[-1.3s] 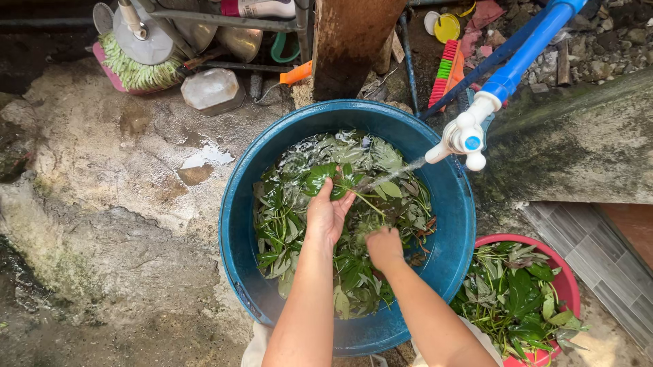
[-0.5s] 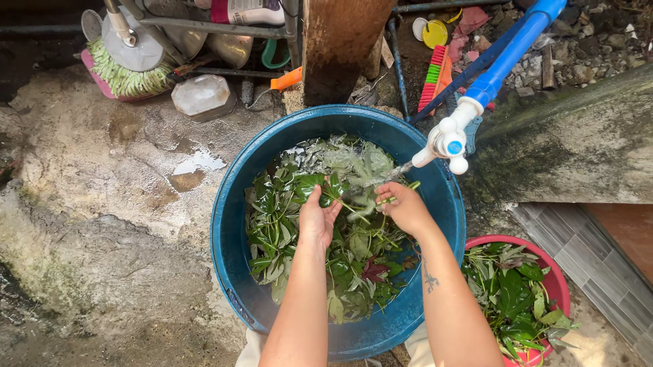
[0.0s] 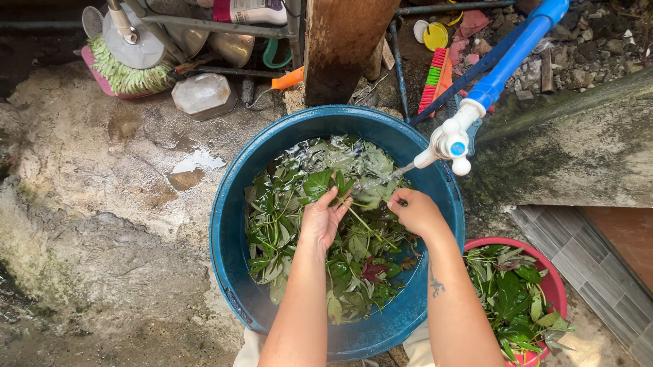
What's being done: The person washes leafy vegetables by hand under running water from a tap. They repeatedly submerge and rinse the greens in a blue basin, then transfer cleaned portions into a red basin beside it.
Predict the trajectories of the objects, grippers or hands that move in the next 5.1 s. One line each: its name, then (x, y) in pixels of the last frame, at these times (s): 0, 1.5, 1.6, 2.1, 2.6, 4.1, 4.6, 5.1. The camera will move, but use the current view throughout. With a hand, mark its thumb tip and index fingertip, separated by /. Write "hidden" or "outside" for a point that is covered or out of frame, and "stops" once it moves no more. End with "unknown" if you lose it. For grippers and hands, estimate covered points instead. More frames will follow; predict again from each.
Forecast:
bunch of green leafy stems: (329, 187) (349, 187) (349, 185) (349, 182) (351, 185) (362, 176) (368, 181) (360, 188)
left hand: (334, 188)/(337, 180) (349, 192)/(354, 191) (349, 192)/(350, 189) (349, 194)/(351, 197) (344, 190)/(351, 195) (361, 204)/(366, 211) (360, 211)/(364, 218) (337, 200)/(340, 193)
right hand: (390, 204)/(393, 206) (365, 210)/(360, 211) (362, 210)/(362, 212) (358, 192)/(358, 185) (359, 194)/(358, 186) (372, 182)/(369, 172) (382, 173)/(374, 168) (386, 176)/(399, 161)

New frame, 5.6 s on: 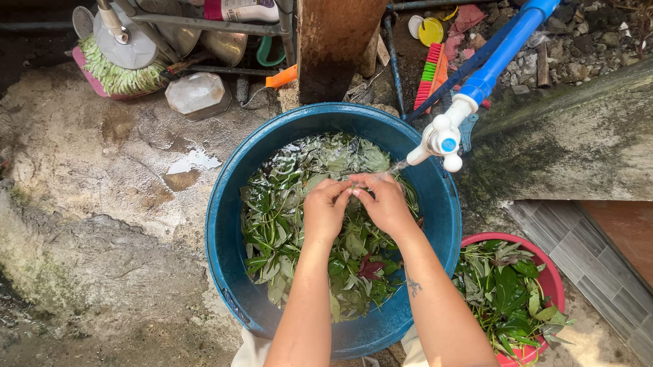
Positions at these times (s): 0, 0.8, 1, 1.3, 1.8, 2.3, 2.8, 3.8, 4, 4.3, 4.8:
bunch of green leafy stems: (353, 194) (350, 189) (350, 193) (351, 190) (350, 190) (350, 183) (375, 193) (502, 275) (491, 286) stops
left hand: (349, 192)/(349, 183) (348, 181)/(352, 185) (336, 178)/(341, 177) (313, 177)/(320, 176) (314, 178)/(322, 178) (316, 185)/(324, 186) (381, 192)/(377, 190) (405, 281)/(400, 273) (363, 255)/(363, 251) (332, 223)/(334, 220) (341, 215)/(342, 215)
right hand: (354, 192)/(353, 180) (355, 192)/(357, 186) (359, 192)/(354, 182) (378, 179)/(371, 174) (360, 196)/(365, 179) (359, 205)/(362, 167) (387, 200)/(385, 191) (487, 288)/(486, 281) (425, 233)/(424, 228) (380, 203)/(381, 197) (371, 200)/(373, 197)

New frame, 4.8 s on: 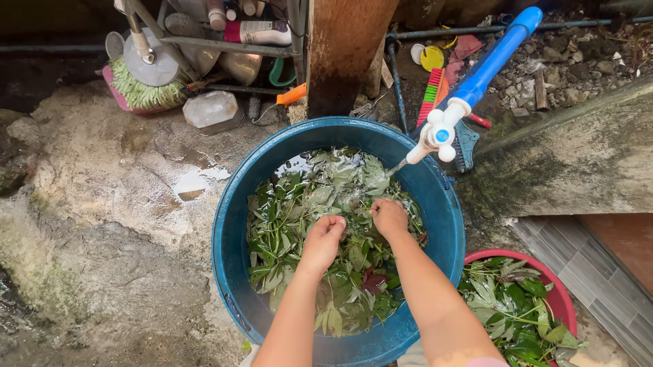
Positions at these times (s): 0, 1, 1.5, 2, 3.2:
small green leafy sprig: (367, 212) (343, 195) (354, 200) (354, 197) (352, 203)
left hand: (342, 222)/(343, 222) (348, 208)/(350, 205) (358, 221)/(358, 217) (352, 217)/(352, 216) (348, 203)/(350, 197)
right hand: (372, 212)/(375, 210) (351, 221)/(354, 216) (365, 193)/(362, 188) (362, 189)/(356, 187) (352, 199)/(344, 199)

